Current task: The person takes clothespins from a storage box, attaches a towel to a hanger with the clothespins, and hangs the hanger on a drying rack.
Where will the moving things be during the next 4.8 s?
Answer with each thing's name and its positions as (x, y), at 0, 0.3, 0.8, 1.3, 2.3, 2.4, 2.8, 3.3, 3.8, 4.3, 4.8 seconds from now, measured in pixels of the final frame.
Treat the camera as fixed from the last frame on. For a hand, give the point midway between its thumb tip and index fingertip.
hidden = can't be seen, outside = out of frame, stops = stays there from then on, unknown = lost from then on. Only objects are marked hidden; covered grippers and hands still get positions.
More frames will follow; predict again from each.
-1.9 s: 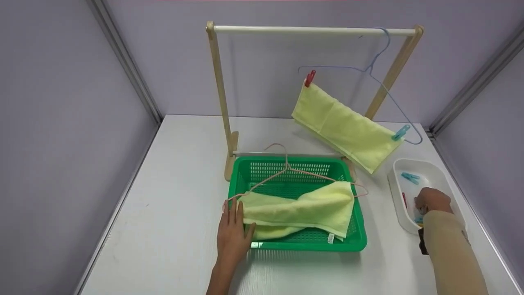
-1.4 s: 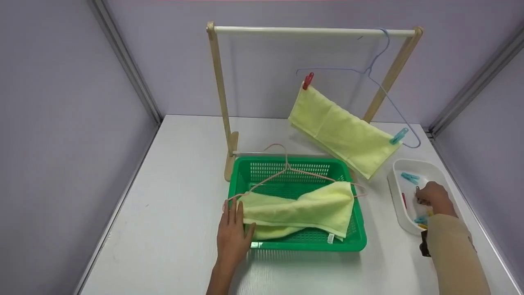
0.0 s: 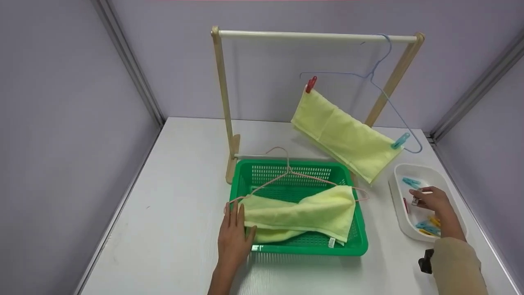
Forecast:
grey clothespin: (415, 200) (417, 200) (424, 201) (424, 198) (425, 192) (426, 190) (432, 185) (427, 182) (407, 183) (402, 183) (403, 184)
right hand: (414, 191) (417, 190) (420, 189) (424, 189) (431, 180) (432, 178) (439, 173) (435, 170) (415, 170) (409, 171) (409, 171)

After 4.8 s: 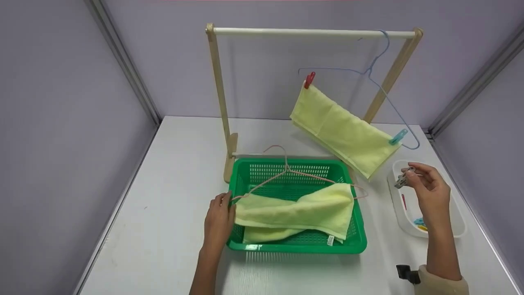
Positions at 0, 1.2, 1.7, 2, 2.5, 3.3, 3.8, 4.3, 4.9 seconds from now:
pink wire hanger: (287, 170) (287, 170) (295, 170) (299, 180) (296, 172) (297, 176) (304, 184) (303, 207) (298, 180)
left hand: (232, 198) (225, 207) (227, 213) (228, 217) (229, 214) (234, 213) (232, 212) stops

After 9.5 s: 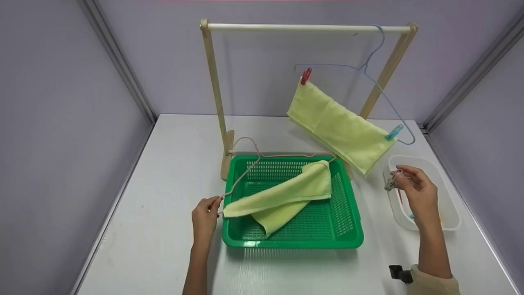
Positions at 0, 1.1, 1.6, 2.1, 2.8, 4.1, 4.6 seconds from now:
pink wire hanger: (261, 157) (262, 158) (262, 158) (262, 158) (262, 158) (263, 148) (272, 148)
left hand: (218, 198) (242, 208) (242, 195) (264, 218) (227, 200) (218, 193) (215, 189)

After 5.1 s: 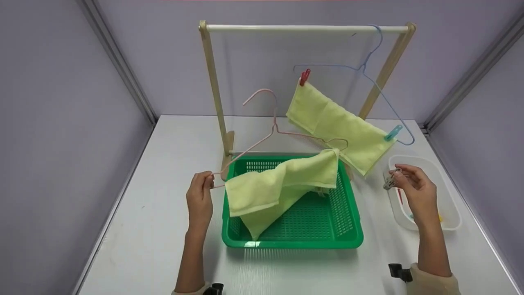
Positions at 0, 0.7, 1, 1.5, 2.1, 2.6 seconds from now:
pink wire hanger: hidden (284, 114) (285, 107) (288, 96) (297, 86) (300, 85)
yellow towel with white tag: hidden (283, 176) (283, 170) (286, 163) (293, 162) (295, 161)
grey clothespin: hidden (384, 175) (379, 172) (374, 167) (372, 162) (388, 146)

